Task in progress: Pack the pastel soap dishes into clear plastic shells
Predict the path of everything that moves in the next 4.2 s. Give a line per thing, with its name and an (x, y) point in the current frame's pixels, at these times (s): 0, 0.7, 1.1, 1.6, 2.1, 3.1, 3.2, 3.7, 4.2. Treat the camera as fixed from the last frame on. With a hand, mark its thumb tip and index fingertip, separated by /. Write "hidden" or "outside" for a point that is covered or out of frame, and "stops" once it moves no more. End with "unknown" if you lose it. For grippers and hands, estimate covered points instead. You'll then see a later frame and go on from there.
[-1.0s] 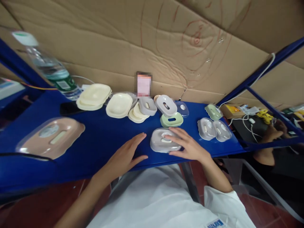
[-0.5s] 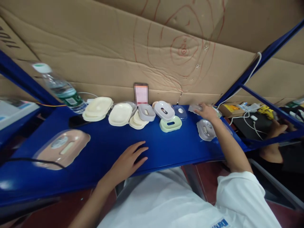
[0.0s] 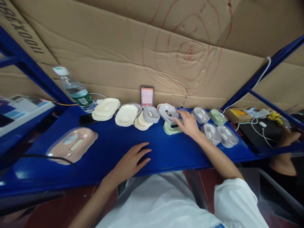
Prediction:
lavender slotted soap dish: (168, 113) (175, 110) (178, 109) (178, 109) (178, 109) (178, 109) (178, 109) (178, 109) (173, 110)
green slotted soap dish: (173, 127) (173, 127) (173, 127) (163, 133) (152, 142) (149, 145) stops
cream soap dish tray: (126, 115) (126, 115) (126, 115) (126, 115) (126, 115) (149, 151) (150, 152) (151, 154) (150, 154)
left hand: (149, 159)/(152, 151) (148, 160)/(152, 152) (148, 159)/(152, 152) (148, 156)/(151, 145) (134, 130)/(131, 120) (141, 157)/(145, 146) (142, 157)/(145, 146) (143, 157)/(144, 148) (143, 158)/(144, 148)
right hand: (175, 118)/(175, 112) (178, 119)/(176, 114) (182, 117)/(181, 111) (161, 141)/(156, 136) (157, 154)/(150, 149) (152, 160)/(146, 150) (152, 159)/(145, 152) (165, 128)/(163, 118) (180, 114)/(178, 113)

